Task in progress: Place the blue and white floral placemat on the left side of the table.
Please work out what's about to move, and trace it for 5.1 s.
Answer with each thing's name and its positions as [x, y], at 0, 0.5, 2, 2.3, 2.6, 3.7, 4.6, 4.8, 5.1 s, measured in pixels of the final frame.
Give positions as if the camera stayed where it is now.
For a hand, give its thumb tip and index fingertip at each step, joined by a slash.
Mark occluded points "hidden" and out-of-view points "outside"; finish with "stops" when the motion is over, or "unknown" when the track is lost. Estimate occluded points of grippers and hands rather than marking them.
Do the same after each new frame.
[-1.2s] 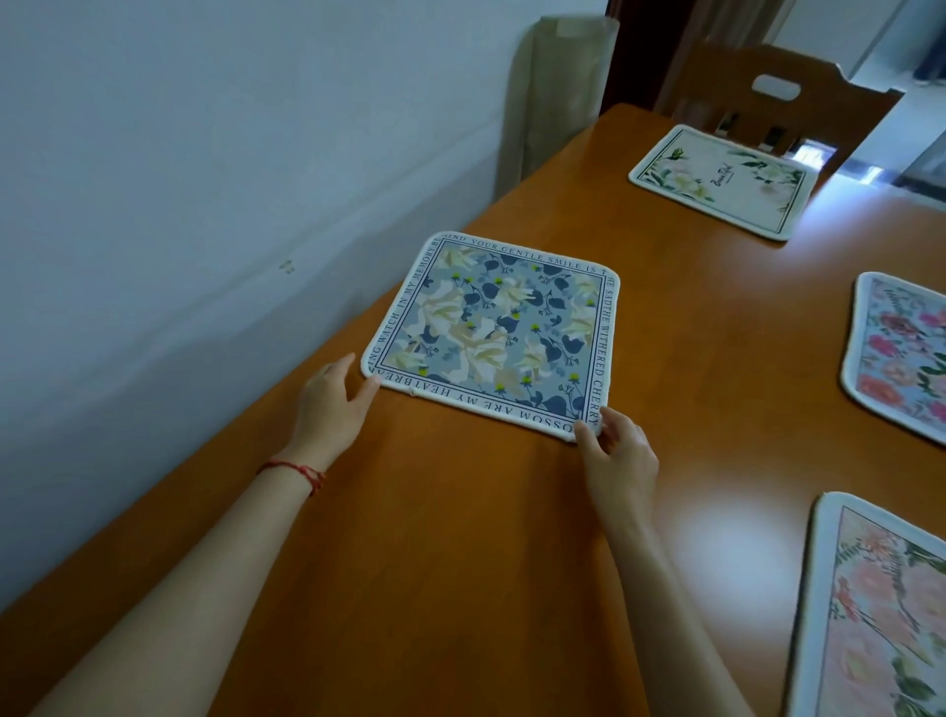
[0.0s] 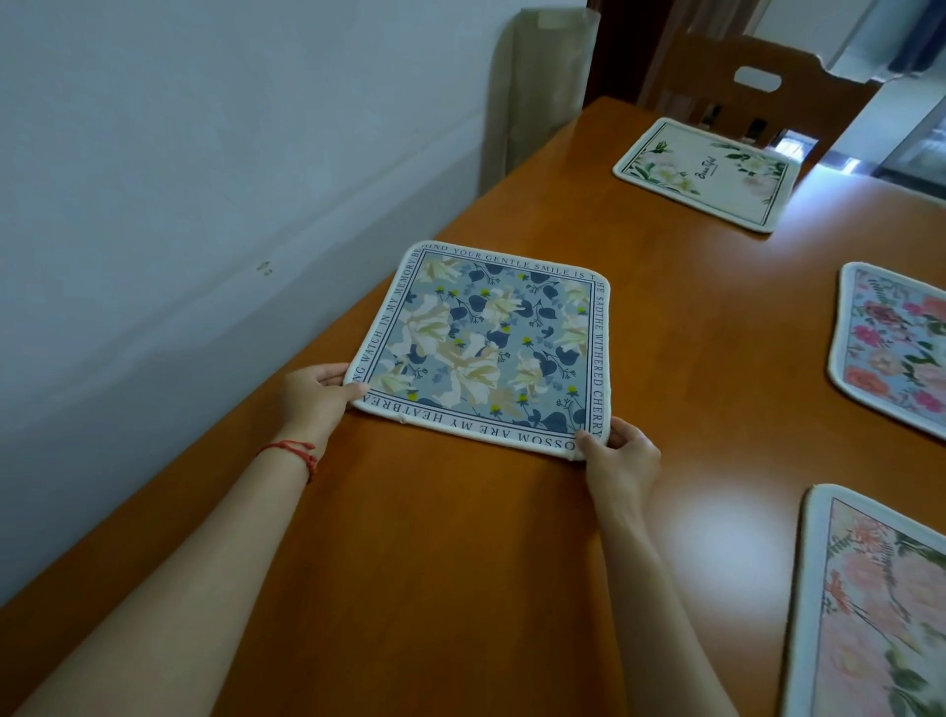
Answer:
blue and white floral placemat: [483, 343] [470, 424] [461, 504] [448, 574] [419, 675] outside outside outside outside
left hand: [366, 388]/[353, 366] [326, 483]/[315, 454] [318, 472]/[316, 453] [298, 514]/[298, 492] [254, 584]/[260, 552] outside outside outside outside
right hand: [582, 427]/[601, 410] [576, 533]/[597, 508] [608, 554]/[606, 553] [620, 640]/[620, 637] outside outside outside outside outside

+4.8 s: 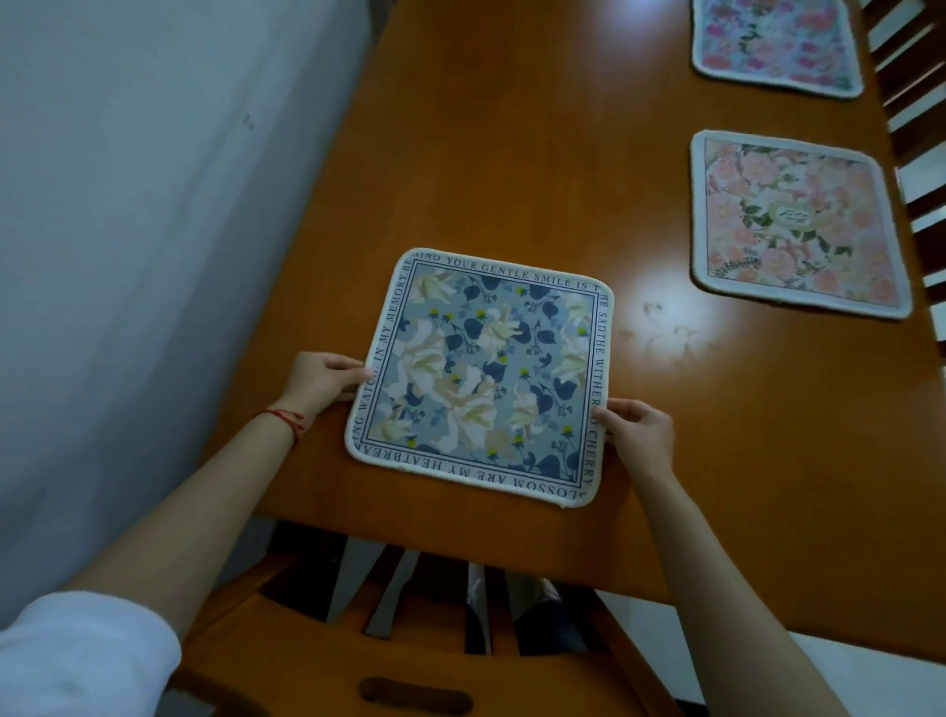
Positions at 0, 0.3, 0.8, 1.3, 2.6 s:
blue and white floral placemat: [483, 371] [479, 380] [461, 382] [466, 384] [477, 388]
left hand: [377, 373]/[370, 368] [372, 381]/[367, 377] [351, 384]/[348, 379] [357, 386]/[353, 381] [365, 392]/[363, 387]
right hand: [593, 407]/[597, 404] [591, 417]/[595, 415] [572, 419]/[576, 416] [579, 421]/[583, 417] [590, 424]/[596, 422]

